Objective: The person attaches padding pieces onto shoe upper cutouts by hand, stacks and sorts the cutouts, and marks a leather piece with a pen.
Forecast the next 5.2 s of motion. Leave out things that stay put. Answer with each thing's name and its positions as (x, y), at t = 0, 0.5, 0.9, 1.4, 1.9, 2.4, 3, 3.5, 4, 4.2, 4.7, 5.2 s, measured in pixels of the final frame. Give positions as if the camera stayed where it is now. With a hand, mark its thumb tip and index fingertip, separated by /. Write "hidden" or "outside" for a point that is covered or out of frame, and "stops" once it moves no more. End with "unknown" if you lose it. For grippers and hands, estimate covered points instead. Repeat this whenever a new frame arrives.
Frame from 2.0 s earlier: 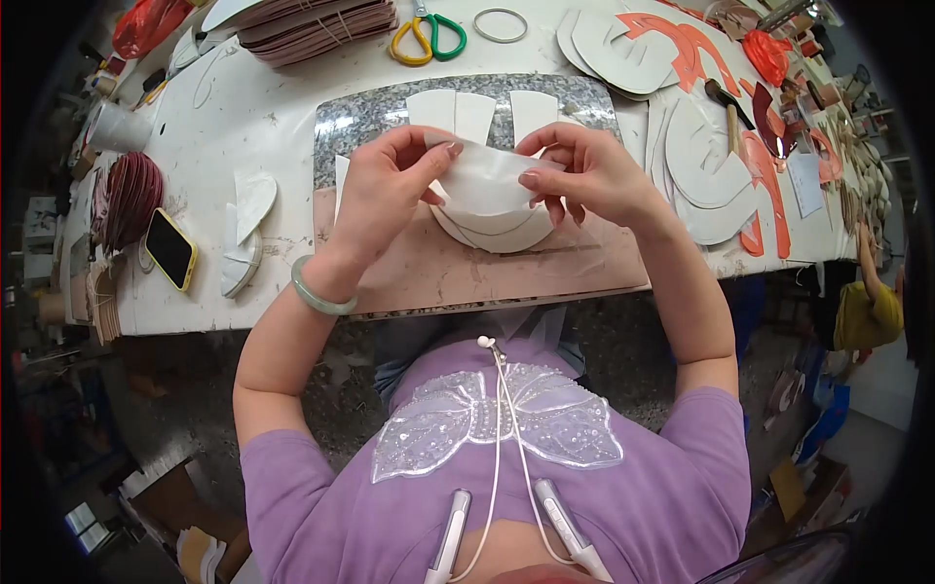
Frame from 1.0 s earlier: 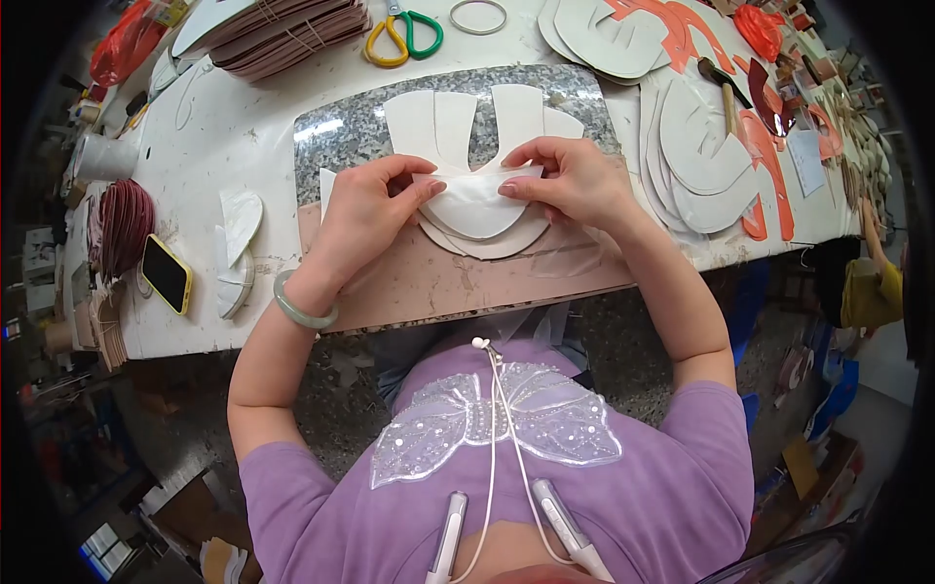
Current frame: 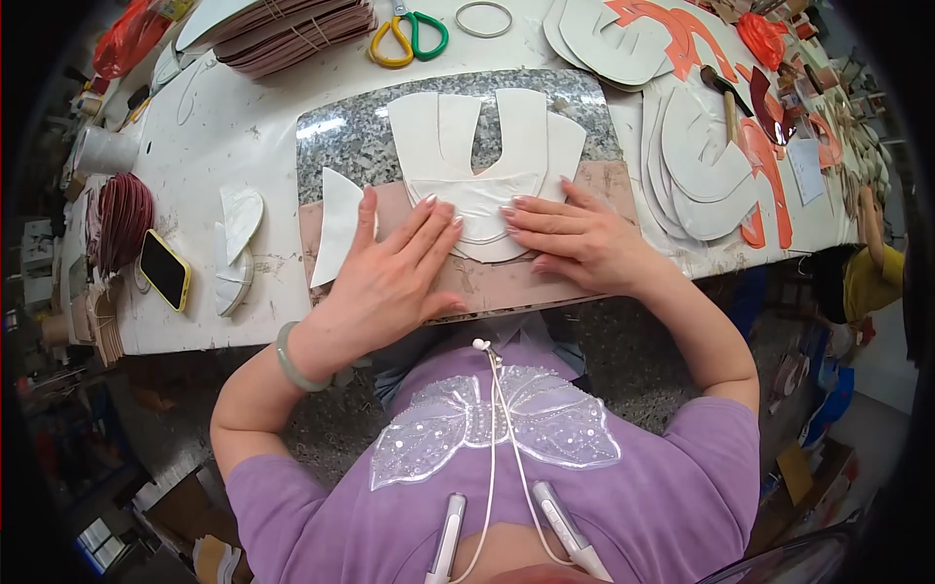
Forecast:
white half-moon padding piece: (479, 206) (465, 209) (473, 209) (466, 211) (453, 208) (437, 207) (445, 219) (489, 189) hidden hidden hidden hidden
stack of white half-moon padding pieces: (337, 222) (337, 222) (337, 222) (337, 222) (337, 222) (337, 222) (337, 222) (337, 222) (337, 222) (337, 222) (341, 224) (376, 239)
U-shaped white and maroon shoe upper cutout: (481, 196) (481, 196) (481, 196) (481, 196) (481, 196) (481, 196) (481, 196) (495, 186) (614, 256) (826, 194) (715, 182) (715, 182)
U-shaped white and maroon shoe upper cutout: (492, 253) (492, 253) (492, 253) (492, 253) (492, 253) (492, 253) (492, 253) (492, 253) (492, 253) (492, 253) (450, 218) (498, 213)
left hand: (452, 274)/(458, 230) (427, 229)/(423, 194) (417, 211)/(426, 167) (428, 234)/(453, 144) (430, 238)/(456, 136) (429, 239)/(453, 127) (430, 246)/(430, 109) (425, 210)/(452, 147) (400, 269)/(409, 251) (290, 230)/(288, 208) (346, 265)/(319, 249) (412, 302)/(369, 261)
right hand: (537, 250)/(530, 237) (491, 210)/(479, 189) (525, 213)/(519, 194) (496, 208)/(494, 196) (462, 190)/(470, 181) (455, 194)/(463, 177) (439, 191)/(441, 179) (603, 327)/(591, 307) (629, 272)/(625, 242) (801, 236)/(836, 218) (478, 260)/(460, 244) (398, 265)/(393, 229)

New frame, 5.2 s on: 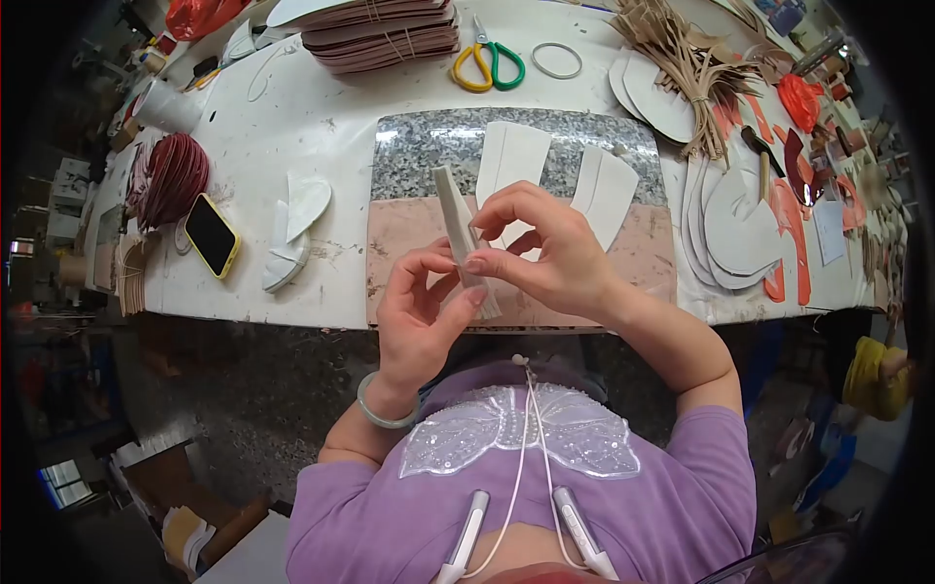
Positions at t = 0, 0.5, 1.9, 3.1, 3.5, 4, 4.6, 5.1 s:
white half-moon padding piece: hidden hidden (570, 183) (554, 236) (528, 242) (522, 239) (530, 260) hidden
stack of white half-moon padding pieces: (462, 238) (465, 236) (408, 252) stops
U-shaped white and maroon shoe upper cutout: (526, 241) (526, 241) (526, 241) (526, 241) (526, 241) (526, 241) (529, 253) (661, 122)
left hand: (482, 301)/(449, 257) (485, 294)/(450, 230) (548, 152)/(545, 119) (514, 261)/(535, 222) (503, 251)/(546, 168) (485, 245)/(554, 186) (483, 258)/(539, 214) (388, 230)/(380, 173)
right hand: (477, 264)/(478, 231) (490, 274)/(480, 253) (590, 193)/(590, 185) (584, 273)/(587, 247) (545, 246)/(543, 234) (544, 261)/(539, 245) (553, 284)/(549, 239) (730, 174)/(747, 163)

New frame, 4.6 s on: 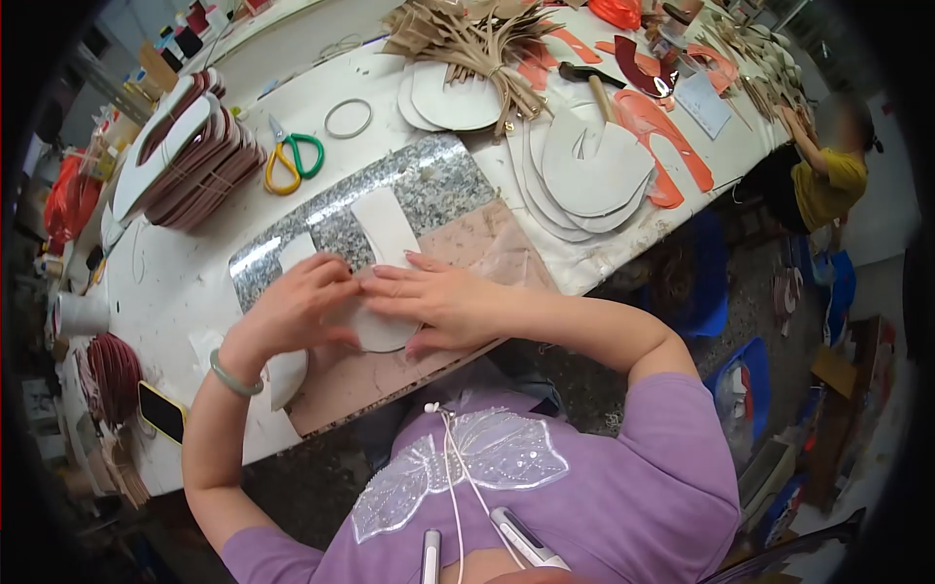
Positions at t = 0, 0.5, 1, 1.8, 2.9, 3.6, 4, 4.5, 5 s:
white half-moon padding piece: hidden hidden hidden hidden (330, 311) (362, 293) (305, 378) (323, 368) (305, 368)
stack of white half-moon padding pieces: (286, 375) (286, 375) (280, 355) (311, 379) (308, 353) (207, 342) stops
U-shaped white and maroon shoe upper cutout: (380, 320) (432, 130) (457, 105) stops
left hand: (345, 345)/(366, 285) (264, 361)/(237, 318) (278, 385)/(262, 367) (311, 397)/(295, 357) (288, 368)/(285, 345) (330, 302)/(329, 281) (275, 358)/(269, 343) (315, 349)/(294, 320) (297, 367)/(268, 330)
right hand: (413, 335)/(383, 303) (512, 141)/(519, 118) (633, 24)/(643, 7) (342, 374)/(302, 358) (347, 359)/(350, 348) (379, 298)/(380, 290) (397, 329)/(366, 294) (401, 331)/(361, 273) (354, 364)/(321, 319)

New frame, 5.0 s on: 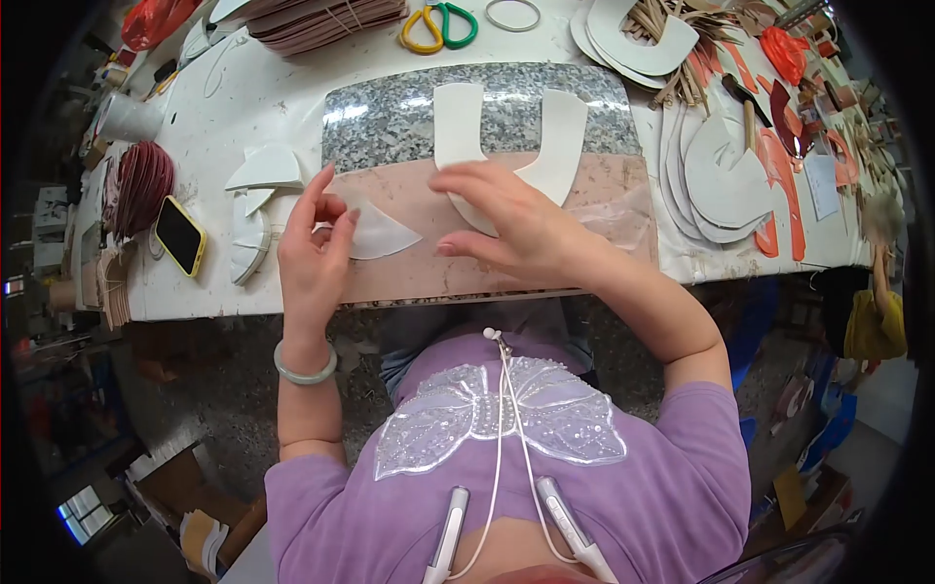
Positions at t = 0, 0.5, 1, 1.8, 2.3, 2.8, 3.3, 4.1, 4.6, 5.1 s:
white half-moon padding piece: (374, 232) (371, 233) (492, 194) (499, 198) (509, 204) (493, 204) (504, 205) (479, 220) hidden hidden
U-shaped white and maroon shoe upper cutout: (489, 209) (512, 181) (512, 181) (512, 181) (512, 181) (512, 181) (512, 183) (553, 207) (840, 173) (691, 11)
stack of U-shaped shoe upper cutouts: (631, 64) (631, 64) (631, 64) (631, 64) (631, 64) (631, 64) (631, 64) (631, 64) (631, 64) (613, 50)
left hand: (370, 226)/(355, 173) (347, 216)/(343, 177) (453, 194)/(447, 189) (467, 181)/(460, 158) (474, 240)/(493, 208) (464, 158)/(475, 136) (456, 145)/(468, 134) (432, 184)/(442, 167) (614, 82)/(612, 82) (575, 1)/(570, 18)
right hand: (442, 247)/(430, 182) (490, 222)/(480, 172) (510, 208)/(503, 159) (528, 198)/(537, 178) (544, 242)/(544, 215) (517, 184)/(526, 174) (582, 351)/(587, 341) (494, 273)/(493, 190) (779, 182)/(805, 157) (655, 46)/(657, 13)

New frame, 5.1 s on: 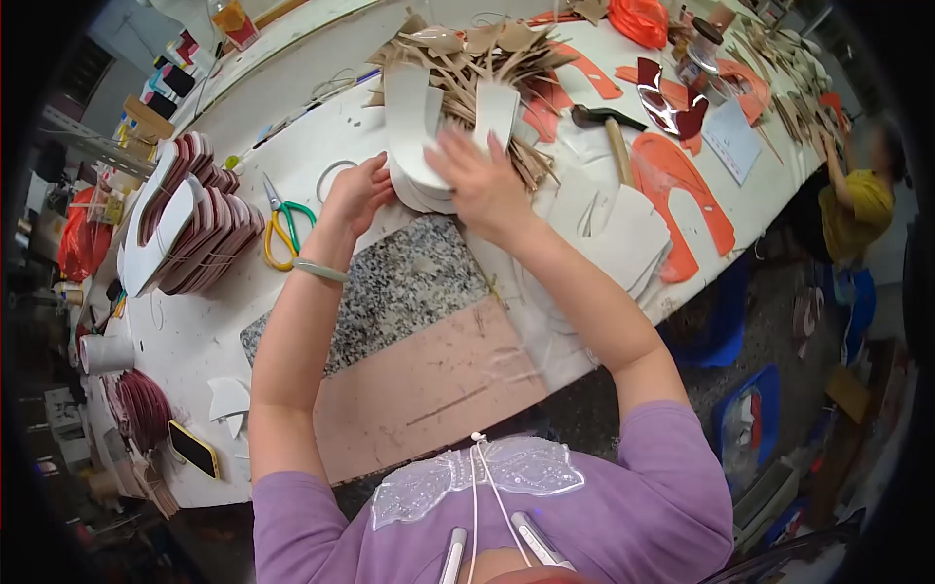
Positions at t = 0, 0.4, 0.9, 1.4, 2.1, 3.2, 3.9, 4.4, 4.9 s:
stack of U-shaped shoe upper cutouts: (431, 182) (438, 182) (463, 131) (443, 145) (348, 293) (358, 296) (373, 282) (372, 279) (362, 282)
left hand: (375, 153)/(386, 163) (386, 125)/(416, 136) (387, 123)/(397, 134) (421, 129)/(444, 130) (351, 322)/(363, 286) (343, 304)/(358, 267) (350, 297)/(366, 272) (348, 295)/(359, 271) (372, 305)/(364, 274)
right hand: (452, 177)/(436, 139) (430, 204)/(446, 144) (474, 143)/(480, 90) (438, 194)/(442, 109) (383, 389)/(368, 259) (394, 357)/(379, 291) (420, 324)/(405, 272) (427, 326)/(422, 250) (416, 347)/(408, 259)

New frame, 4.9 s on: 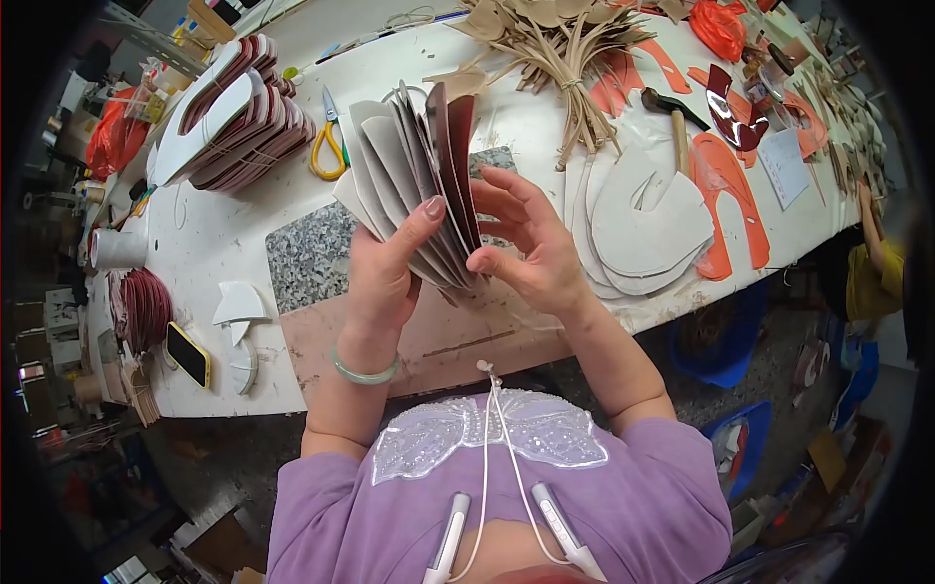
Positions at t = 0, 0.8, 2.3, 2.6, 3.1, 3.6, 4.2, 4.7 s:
stack of U-shaped shoe upper cutouts: (419, 193) (442, 191) (420, 203) (405, 230) (393, 291) (391, 279) stops
stack of U-shaped shoe upper cutouts: (641, 242) (641, 242) (641, 242) (641, 242) (659, 235) (657, 231) (684, 226) (681, 232)
left hand: (433, 209)/(426, 182) (437, 206)/(434, 185) (340, 215)/(403, 178) (374, 243)/(393, 183) (347, 275)/(341, 242) (593, 206)/(593, 199) (656, 221)/(663, 230) (667, 282)/(661, 238)
right hand: (468, 262)/(480, 172) (490, 227)/(498, 165) (455, 278)/(460, 205) (433, 327)/(425, 272) (585, 221)/(633, 173) (645, 225)/(670, 183) (674, 260)/(700, 212) (616, 310)/(697, 220)

